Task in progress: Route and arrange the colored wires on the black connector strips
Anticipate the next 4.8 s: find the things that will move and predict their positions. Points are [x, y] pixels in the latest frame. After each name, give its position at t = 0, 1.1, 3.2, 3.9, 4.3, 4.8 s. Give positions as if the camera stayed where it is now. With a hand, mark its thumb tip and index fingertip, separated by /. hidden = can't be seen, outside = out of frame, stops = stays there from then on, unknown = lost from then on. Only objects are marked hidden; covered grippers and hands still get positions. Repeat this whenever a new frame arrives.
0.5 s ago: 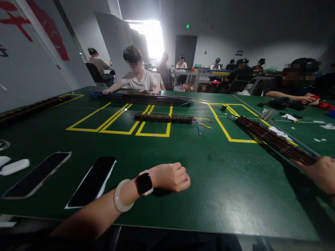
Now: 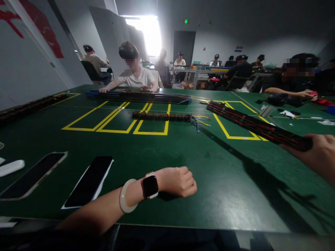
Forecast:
long black connector strip with red and blue wires: [259, 127] [149, 135] [149, 135] [141, 138] [139, 138] [137, 137]
black plastic end housing: hidden [223, 143] hidden [218, 155] [215, 155] [203, 141]
left hand: [192, 186]/[191, 184] [188, 178]/[187, 178] [184, 157]/[187, 160] [192, 150]/[195, 153] [189, 147]/[191, 151] [189, 156]/[188, 158]
right hand: [278, 145]/[294, 137] [150, 169]/[146, 152] unknown

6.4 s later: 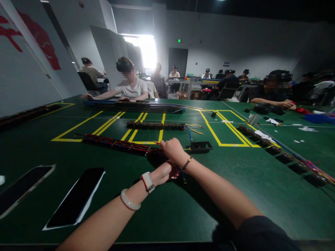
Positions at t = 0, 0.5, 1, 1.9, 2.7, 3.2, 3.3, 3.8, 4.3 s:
left hand: [178, 163]/[180, 166] [178, 160]/[182, 165] [178, 158]/[176, 166] [171, 157]/[171, 162] [176, 177]/[175, 180] [165, 158]/[165, 155] [164, 156]/[163, 157] [180, 169]/[176, 170] [183, 170]/[177, 169]
right hand: [162, 146]/[163, 146] [177, 150]/[174, 141] [182, 152]/[178, 150] [172, 156]/[167, 141] [171, 184]/[172, 184] [172, 166]/[167, 162] [176, 157]/[166, 153] [183, 153]/[184, 156] [183, 154]/[181, 147]

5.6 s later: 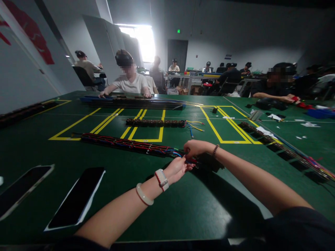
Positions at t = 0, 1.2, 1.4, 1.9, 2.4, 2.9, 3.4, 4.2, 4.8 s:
black plastic end housing: [206, 161] [199, 146] [200, 147] [208, 146] stops
left hand: [187, 157]/[190, 158] [187, 159]/[189, 162] [187, 159]/[188, 162] [184, 157]/[187, 161] [185, 160]/[187, 162] [185, 159]/[188, 161] [184, 156]/[185, 160] [183, 163]/[182, 166] [186, 159]/[188, 163]
right hand: [187, 159]/[188, 156] [184, 144]/[186, 143] [185, 145]/[186, 143] [192, 166]/[185, 160] [171, 139]/[174, 143] [179, 146]/[176, 141] [191, 150]/[187, 148] [180, 155]/[177, 137] [194, 150]/[190, 141]

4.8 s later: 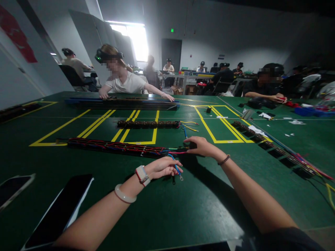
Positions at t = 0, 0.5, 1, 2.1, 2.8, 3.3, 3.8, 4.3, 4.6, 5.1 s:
black plastic end housing: [200, 149] [202, 153] [199, 171] [202, 149] stops
left hand: [179, 162]/[182, 166] [181, 161]/[185, 162] [181, 164]/[182, 164] [182, 161]/[181, 164] [179, 161]/[179, 163] [179, 162]/[181, 164] [180, 163]/[182, 163] [181, 161]/[179, 164] [178, 164]/[174, 168] [177, 162]/[171, 169]
right hand: [187, 151]/[184, 142] [186, 156]/[185, 151] [183, 166]/[182, 162] [184, 146]/[185, 147] [185, 165]/[178, 161] [165, 141]/[169, 144] [162, 148]/[162, 145] [185, 151]/[181, 150] [185, 151]/[181, 150] [181, 150]/[177, 145]

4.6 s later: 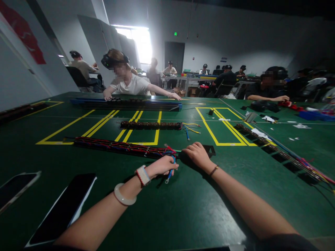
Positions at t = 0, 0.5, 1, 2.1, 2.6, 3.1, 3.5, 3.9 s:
black plastic end housing: [207, 150] [207, 150] [207, 150] [202, 175] [205, 156] [206, 152] stops
left hand: [180, 166]/[176, 169] [179, 164]/[173, 171] [181, 168]/[177, 171] [182, 166]/[183, 166] [182, 163]/[184, 167] [184, 163]/[181, 166] stops
right hand: [187, 153]/[183, 151] [183, 152]/[180, 146] [180, 149]/[179, 146] [184, 166]/[184, 165] [187, 152]/[188, 154] [186, 149]/[188, 149] [184, 171]/[179, 162] [182, 147]/[182, 151]

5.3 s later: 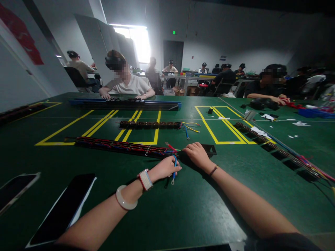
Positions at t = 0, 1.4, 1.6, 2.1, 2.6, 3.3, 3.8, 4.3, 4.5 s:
black plastic end housing: [207, 150] [207, 150] [206, 151] [203, 168] [204, 167] [206, 151] stops
left hand: [182, 168]/[179, 167] [183, 164]/[182, 168] [183, 163]/[184, 166] [184, 164]/[186, 163] [186, 164]/[185, 168] [186, 165]/[183, 169] [185, 163]/[184, 166] stops
right hand: [187, 152]/[184, 151] [190, 151]/[186, 141] [190, 158]/[186, 149] [186, 163]/[188, 161] [186, 165]/[187, 160] [187, 148]/[190, 148] [186, 172]/[180, 164] [174, 138]/[177, 146] [162, 144]/[167, 148]

